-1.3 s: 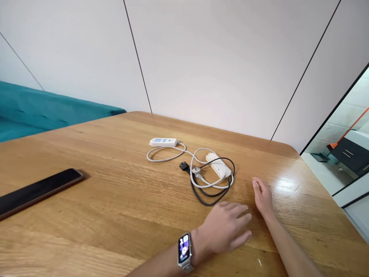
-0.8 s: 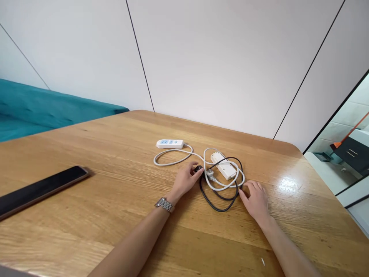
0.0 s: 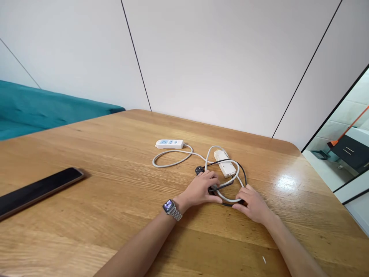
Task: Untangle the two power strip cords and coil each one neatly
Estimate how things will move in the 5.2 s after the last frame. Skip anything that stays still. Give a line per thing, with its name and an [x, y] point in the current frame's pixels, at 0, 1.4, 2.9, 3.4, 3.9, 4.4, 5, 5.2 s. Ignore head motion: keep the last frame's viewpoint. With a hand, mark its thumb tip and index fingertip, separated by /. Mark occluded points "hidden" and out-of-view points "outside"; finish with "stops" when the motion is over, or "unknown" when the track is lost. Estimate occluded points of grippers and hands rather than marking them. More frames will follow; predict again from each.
left hand: [223, 196]/[219, 188] [213, 202]/[215, 182] [208, 170]/[206, 172] [211, 179]/[208, 182] [204, 174]/[203, 176] [203, 157]/[204, 155] [223, 140]/[219, 144] [204, 125]/[205, 130]
right hand: [232, 205]/[235, 203] [267, 187]/[271, 192] [269, 177]/[266, 180] [265, 181]/[262, 185] [270, 178]/[270, 173] [266, 177]/[264, 177] [262, 180]/[261, 187] [272, 176]/[267, 180]

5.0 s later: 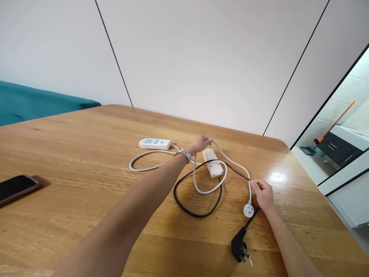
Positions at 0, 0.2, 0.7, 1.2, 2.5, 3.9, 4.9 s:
white power strip with black cord: [213, 163] [213, 164] [212, 165] [214, 167] [211, 164] [215, 163] [238, 174]
white and blue power strip with gray-white cord: [155, 144] [153, 144] [150, 146] [146, 146] [145, 143] [116, 140] [116, 140]
left hand: [212, 139]/[208, 144] [190, 124]/[191, 130] [189, 124]/[183, 133] [208, 162]/[201, 175] [146, 119]/[151, 124] [94, 99]/[115, 112] unknown
right hand: [252, 181]/[251, 187] [261, 176]/[257, 180] [239, 183]/[237, 192] [239, 165]/[240, 169] [217, 190]/[224, 174] [245, 173]/[250, 178] [244, 171]/[248, 179]

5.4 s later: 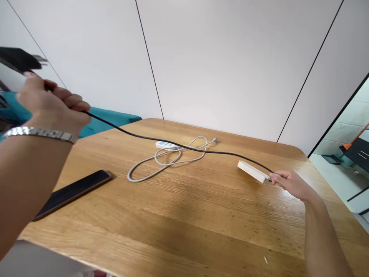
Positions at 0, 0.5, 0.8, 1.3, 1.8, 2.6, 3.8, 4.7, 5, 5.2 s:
white power strip with black cord: [253, 172] [247, 170] [247, 167] [245, 162] [245, 171] [263, 186] [280, 194] [270, 200] [256, 202] [253, 203]
left hand: [38, 77]/[54, 91] [215, 144]/[209, 152] [217, 135]/[218, 151] [216, 133]/[214, 152] [186, 131]/[186, 141] [244, 152]/[235, 166] [181, 126]/[188, 136] [257, 163]/[250, 182] [251, 156]/[241, 172] [250, 157]/[242, 171]
right hand: [268, 174]/[275, 185] [257, 162]/[249, 164] [236, 174]/[233, 183] [243, 167]/[240, 176] [217, 207]/[228, 215] [259, 159]/[259, 168] [270, 164]/[269, 173] [267, 158]/[258, 163] [254, 165]/[244, 156] [246, 168]/[244, 155]

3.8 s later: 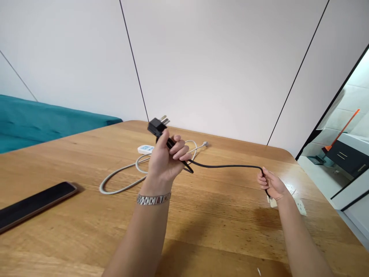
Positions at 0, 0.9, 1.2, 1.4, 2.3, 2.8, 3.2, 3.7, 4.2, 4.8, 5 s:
white power strip with black cord: [273, 200] [263, 207] [248, 210] [245, 212] [251, 216] [264, 204] [312, 243] [326, 243] stops
white and blue power strip with gray-white cord: [146, 150] [146, 150] [146, 150] [146, 150] [146, 150] [146, 150] [146, 150] [146, 150] [156, 151] [157, 154] [158, 156]
left hand: [167, 129]/[175, 141] [249, 167]/[242, 188] [243, 161]/[233, 177] [242, 162]/[234, 176] [221, 166]/[219, 180] [228, 181]/[221, 184] [245, 205]/[240, 208] [188, 158]/[186, 151] [201, 142]/[199, 148] [173, 67]/[177, 71] [155, 90]/[153, 103]
right hand: [262, 168]/[262, 177] [259, 162]/[250, 167] [247, 170]/[236, 161] [238, 174]/[236, 159] [247, 217]/[247, 208] [266, 196]/[267, 193] [236, 216]/[239, 197] [271, 192]/[265, 187] [257, 193]/[257, 185] [211, 213]/[217, 229] [246, 201]/[248, 206]

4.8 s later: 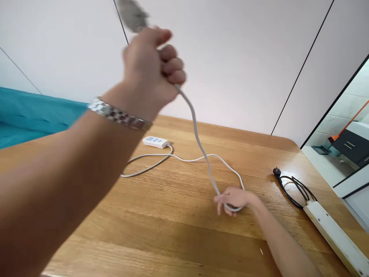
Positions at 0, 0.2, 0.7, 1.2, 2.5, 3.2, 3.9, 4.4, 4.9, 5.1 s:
white and blue power strip with gray-white cord: [156, 142] [158, 144] [164, 145] [167, 145] [216, 152] [224, 155] [241, 161] [242, 160] [239, 155] [240, 155]
left hand: [166, 44]/[170, 47] [150, 75]/[149, 89] [253, 155]/[243, 164] [235, 129]/[229, 151] [101, 108]/[108, 154] [171, 115]/[169, 142] [248, 146]/[231, 160] [243, 139]/[234, 156] [202, 131]/[196, 144] [196, 132]/[191, 138]
right hand: [214, 200]/[221, 214] [249, 190]/[251, 194] [252, 157]/[240, 152] [260, 163]/[253, 155] [252, 165]/[255, 175] [230, 214]/[234, 217] [257, 150]/[257, 158] [247, 153]/[246, 162] [255, 165]/[250, 174] [236, 190]/[239, 198]

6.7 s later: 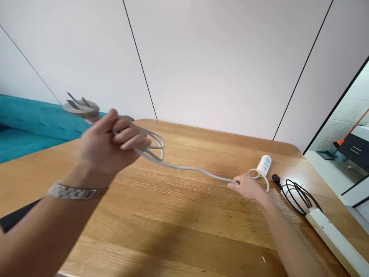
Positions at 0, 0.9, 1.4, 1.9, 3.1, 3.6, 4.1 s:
white and blue power strip with gray-white cord: [264, 165] [300, 202] [297, 209] [295, 220] [248, 211] [251, 165] [222, 182]
left hand: [111, 111]/[109, 130] [163, 154]/[137, 181] unknown
right hand: [230, 185]/[237, 193] [263, 154]/[262, 162] [223, 209]/[234, 221] [243, 160]/[240, 165] [235, 186]/[240, 188] [250, 165]/[246, 161] [237, 196]/[235, 194]

